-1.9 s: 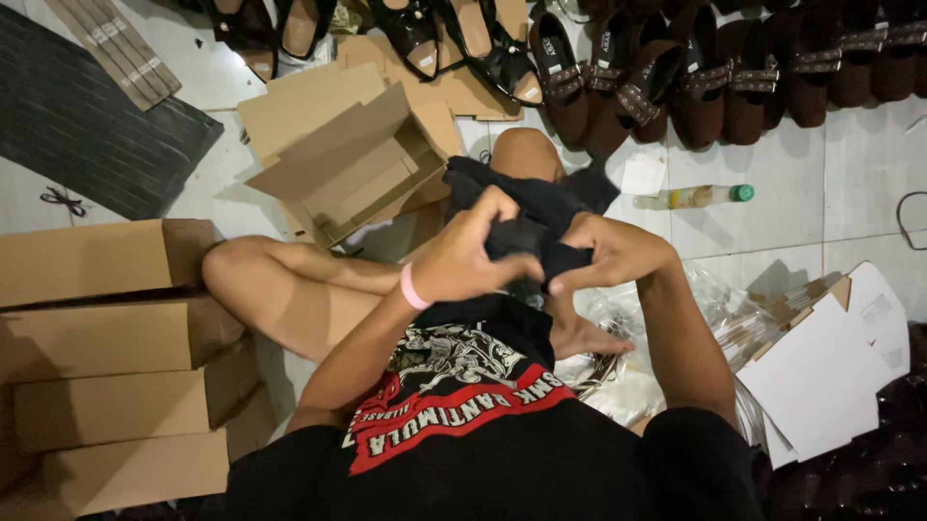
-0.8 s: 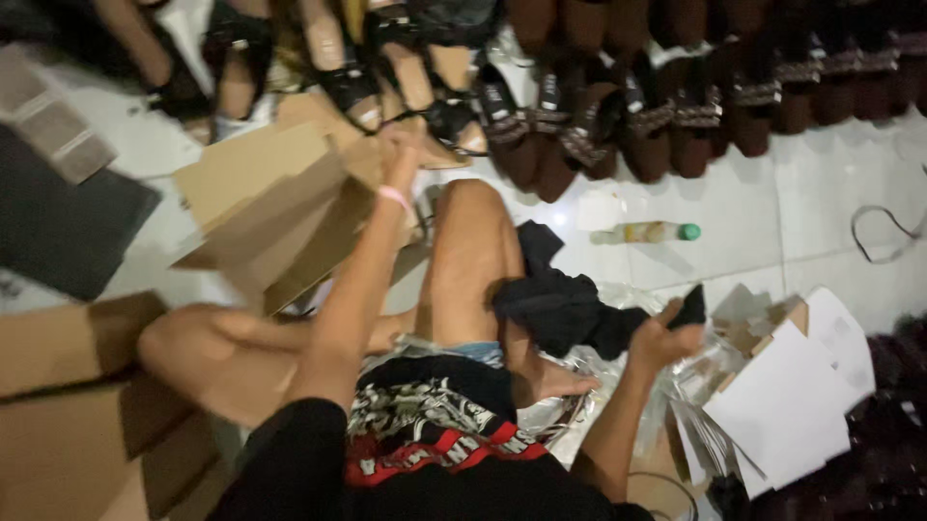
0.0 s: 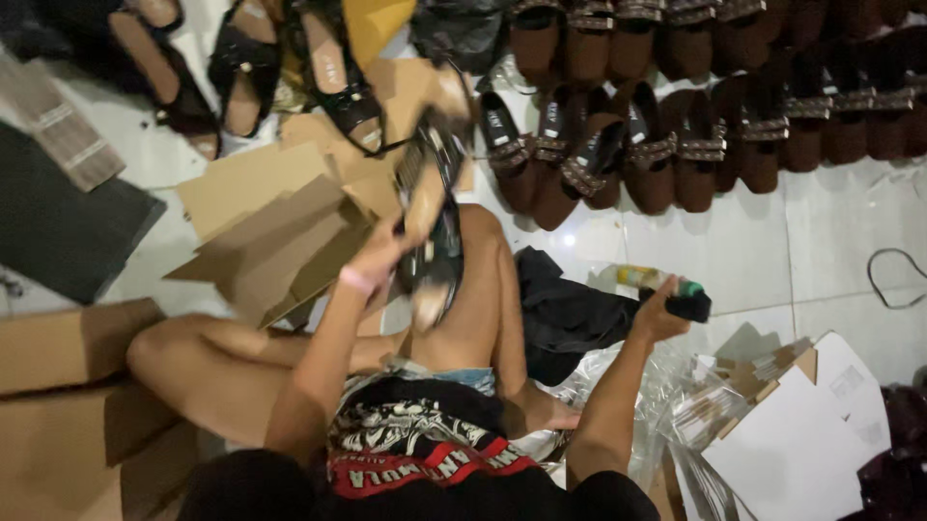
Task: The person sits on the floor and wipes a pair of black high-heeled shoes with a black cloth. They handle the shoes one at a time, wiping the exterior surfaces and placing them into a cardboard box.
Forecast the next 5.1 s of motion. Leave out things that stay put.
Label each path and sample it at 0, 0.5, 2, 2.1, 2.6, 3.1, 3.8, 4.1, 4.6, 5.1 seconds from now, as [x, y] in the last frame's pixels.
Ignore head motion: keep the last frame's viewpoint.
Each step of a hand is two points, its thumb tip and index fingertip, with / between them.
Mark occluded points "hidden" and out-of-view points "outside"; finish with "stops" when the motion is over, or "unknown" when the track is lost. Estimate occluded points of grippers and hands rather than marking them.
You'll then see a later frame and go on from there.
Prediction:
black cloth: [572, 316] [562, 320] [551, 313] [547, 314] [430, 331] [395, 322] [400, 329] [395, 331] [386, 339] [408, 323]
black pointed shoe with pearl bow: [432, 166] [449, 271] [329, 232] [322, 235] [357, 243] [368, 253] [353, 270] [349, 278] [340, 294] [353, 292]
black pointed shoe with pearl bow: [432, 263] [376, 363] hidden hidden hidden hidden hidden hidden hidden hidden
small plastic bottle with green cap: [652, 281] [665, 319] [544, 262] stops
left hand: [438, 219]/[418, 189] [424, 323]/[416, 234] [344, 271]/[359, 267] [339, 279]/[358, 260] [360, 287]/[371, 286] [364, 300]/[381, 281] [326, 306]/[345, 287] [316, 314]/[327, 287] [308, 321]/[310, 293] [314, 329]/[314, 306]
right hand: [686, 261]/[689, 270] [698, 294]/[679, 284] [628, 259]/[634, 262] [616, 269]/[617, 277] [414, 390]/[429, 332] [357, 376]/[377, 348] [393, 372]/[400, 369] [395, 363]/[403, 361] [393, 370]/[398, 364] [392, 357]/[420, 339]

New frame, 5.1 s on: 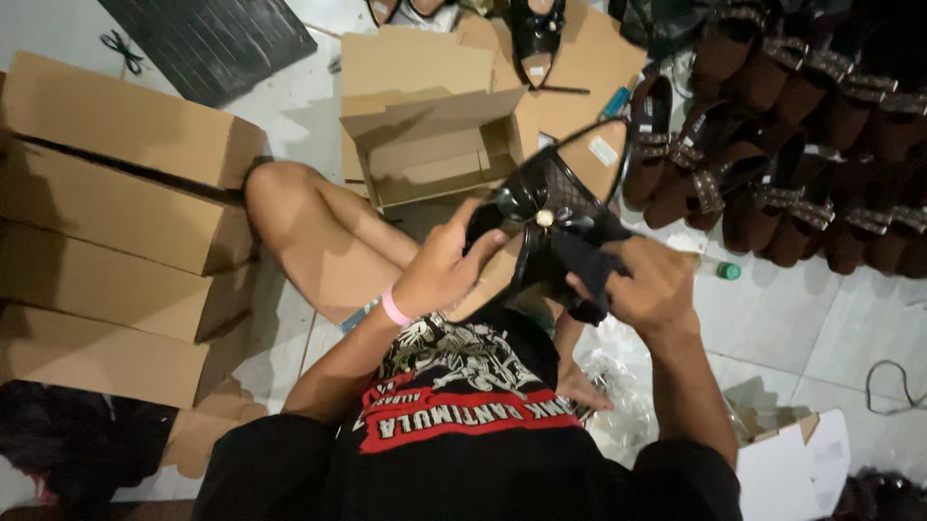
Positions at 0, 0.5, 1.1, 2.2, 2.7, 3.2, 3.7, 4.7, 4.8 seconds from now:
black cloth: [591, 263] [592, 257] [564, 256] [557, 263] [552, 263] [557, 261] [556, 261] [579, 249] [575, 247]
black pointed shoe with pearl bow: [550, 217] [533, 208] [497, 167] [467, 160] [455, 160] [455, 164] [454, 164] [513, 226] [518, 238]
left hand: [500, 235]/[497, 215] [478, 226]/[487, 203] [480, 228]/[460, 190] [447, 214]/[431, 174] [449, 215]/[424, 178] [441, 221]/[421, 181] [433, 212]/[426, 175] [506, 305]/[495, 185] [517, 306]/[505, 190]
right hand: [559, 287]/[599, 282] [563, 245]/[591, 240] [501, 273]/[515, 278] [476, 318]/[506, 326] [470, 311]/[496, 310] [467, 308]/[487, 307] [493, 305]/[522, 317] [548, 277]/[582, 264] [546, 282]/[584, 272]

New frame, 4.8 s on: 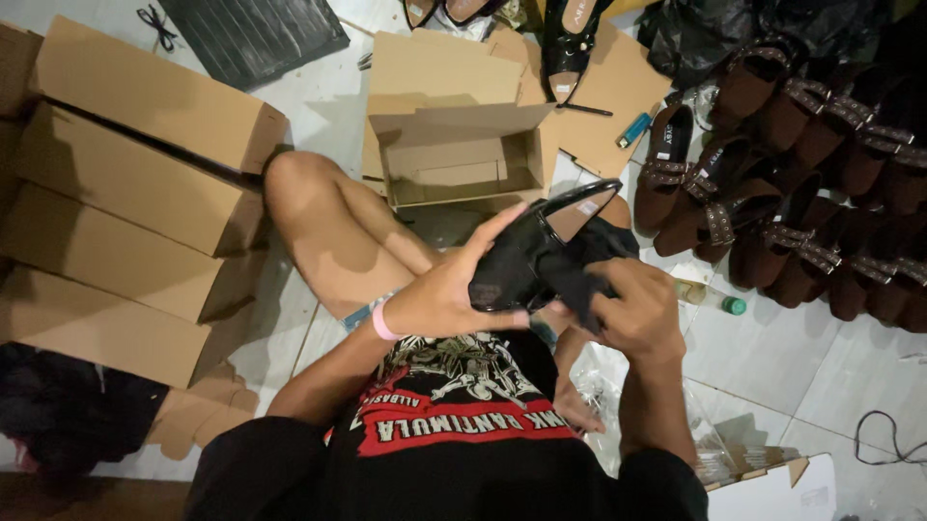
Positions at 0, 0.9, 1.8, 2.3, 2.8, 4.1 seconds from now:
black cloth: [587, 268] [579, 289] [610, 300] [605, 290] [611, 257] [651, 307]
black pointed shoe with pearl bow: [533, 253] [543, 266] [544, 268] [536, 279] [542, 280] [560, 307]
left hand: [523, 322]/[525, 204] [500, 302]/[541, 217] [502, 307]/[541, 217] [494, 314]/[537, 231] [514, 311]/[554, 228] [544, 296]/[572, 261]
right hand: [554, 300]/[593, 294] [567, 329]/[587, 318] [582, 315]/[627, 318] [575, 326]/[607, 301] [580, 294]/[612, 276] [718, 298]/[752, 320]

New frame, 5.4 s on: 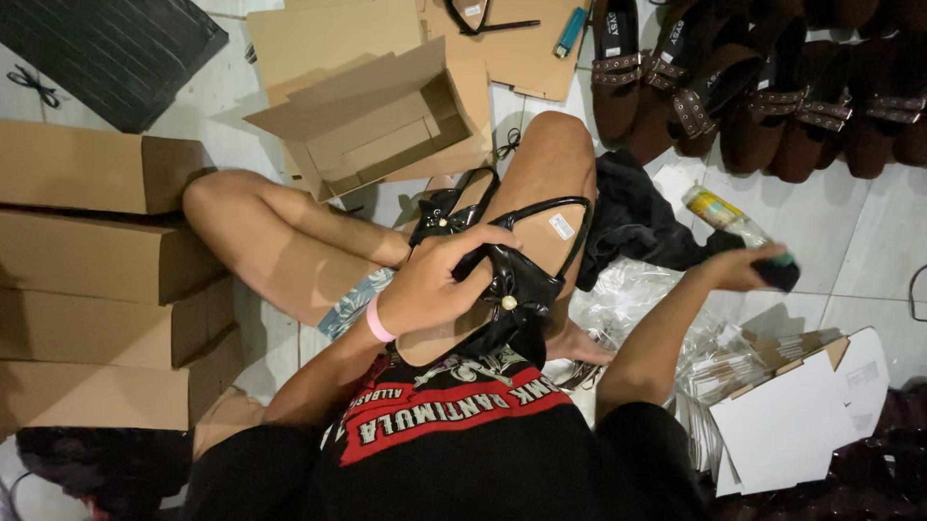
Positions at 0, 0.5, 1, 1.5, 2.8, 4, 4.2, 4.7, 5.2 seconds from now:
black cloth: [637, 224] [633, 224] [605, 248] [609, 244] [608, 245] [589, 231] [584, 230] [587, 212] [606, 225]
black pointed shoe with pearl bow: [507, 282] [498, 285] [476, 292] [474, 299] [472, 298] [478, 293] [480, 289] [486, 277] [502, 267]
small plastic bottle with green cap: [727, 220] [699, 207] stops
left hand: [489, 261]/[515, 240] [478, 267]/[500, 245] [467, 274]/[486, 259] [470, 282]/[488, 267] [462, 284]/[482, 267] [455, 282]/[485, 260] [454, 283]/[484, 261] [461, 289]/[497, 258] [474, 297]/[464, 218]
right hand: [798, 233]/[774, 246] [738, 212]/[748, 216] [518, 299]/[526, 284] [515, 298]/[524, 283] [509, 275]/[520, 266] [518, 260]/[536, 257] [515, 257]/[540, 261] [555, 221]/[569, 206] [569, 234]/[577, 225]

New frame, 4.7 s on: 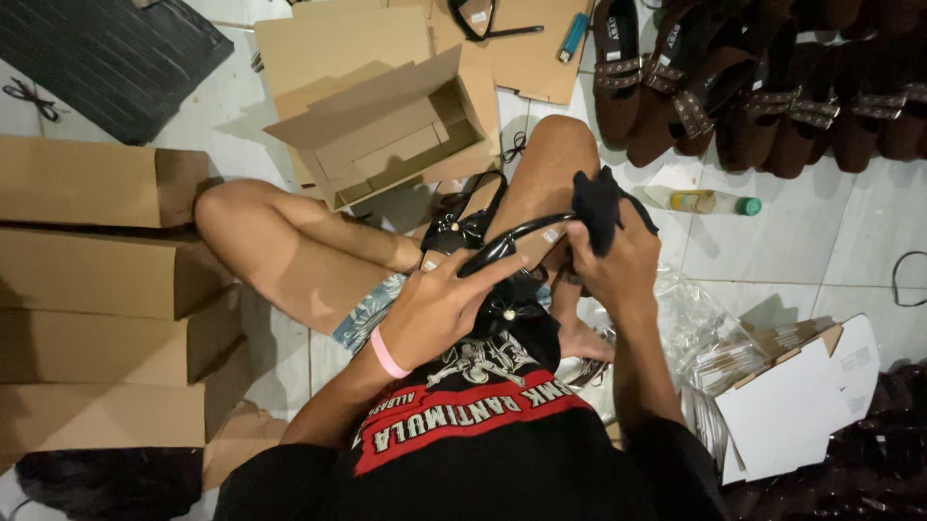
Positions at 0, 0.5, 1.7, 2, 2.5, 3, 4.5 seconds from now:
black cloth: [601, 210] [619, 222] [600, 228] [599, 231] [599, 218] [583, 211] [565, 224]
black pointed shoe with pearl bow: [507, 275] [521, 265] [508, 267] [508, 266] [504, 268] [486, 215] [425, 179]
left hand: [484, 288]/[521, 256] [495, 295]/[486, 218] [476, 327]/[501, 242] [468, 324]/[507, 239] [467, 320]/[505, 239] [432, 212]/[477, 182] [383, 229]/[467, 171]
right hand: [571, 219]/[583, 204] [584, 231]/[589, 223] [539, 294]/[563, 267] [540, 307]/[571, 283] [534, 284]/[561, 273] [544, 257]/[562, 236] [462, 296]/[490, 278]

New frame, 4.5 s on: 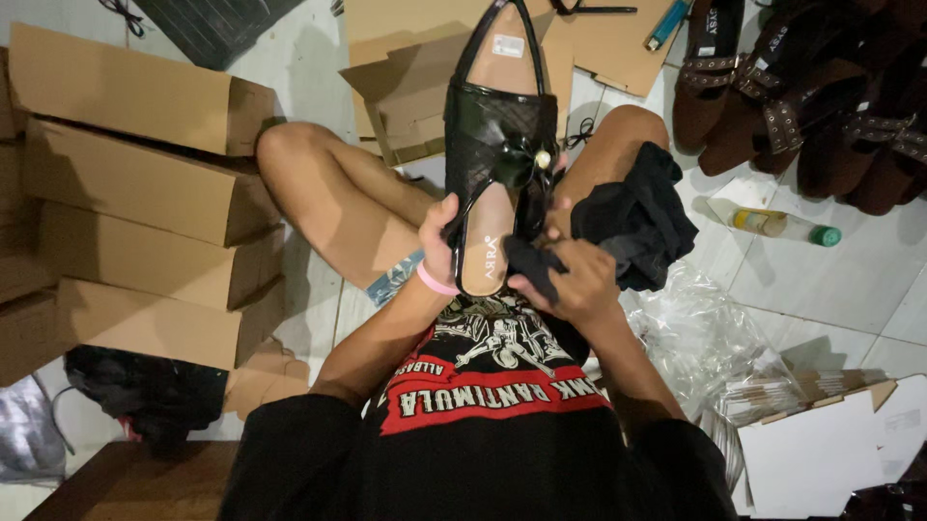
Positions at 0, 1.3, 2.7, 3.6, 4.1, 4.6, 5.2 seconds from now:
black cloth: [630, 224] [623, 228] [635, 216] [648, 199] [666, 229] [708, 232] [706, 229]
black pointed shoe with pearl bow: [498, 152] [462, 139] [515, 157] [470, 159] [465, 110] stops
black pointed shoe with pearl bow: [535, 202] [535, 202] [535, 202] [535, 202] [541, 199] [556, 200] [595, 220]
left hand: [448, 196]/[541, 151] [430, 179]/[480, 175] [514, 259]/[477, 140] [446, 197]/[444, 181] [532, 241]/[517, 168] [498, 253]/[508, 182] [499, 215]/[543, 186]
right hand: [507, 280]/[539, 267] [490, 297]/[506, 289] [528, 265]/[565, 259] [673, 177]/[681, 169] [773, 230]/[790, 228] [815, 219]/[866, 246] [849, 211]/[857, 232]

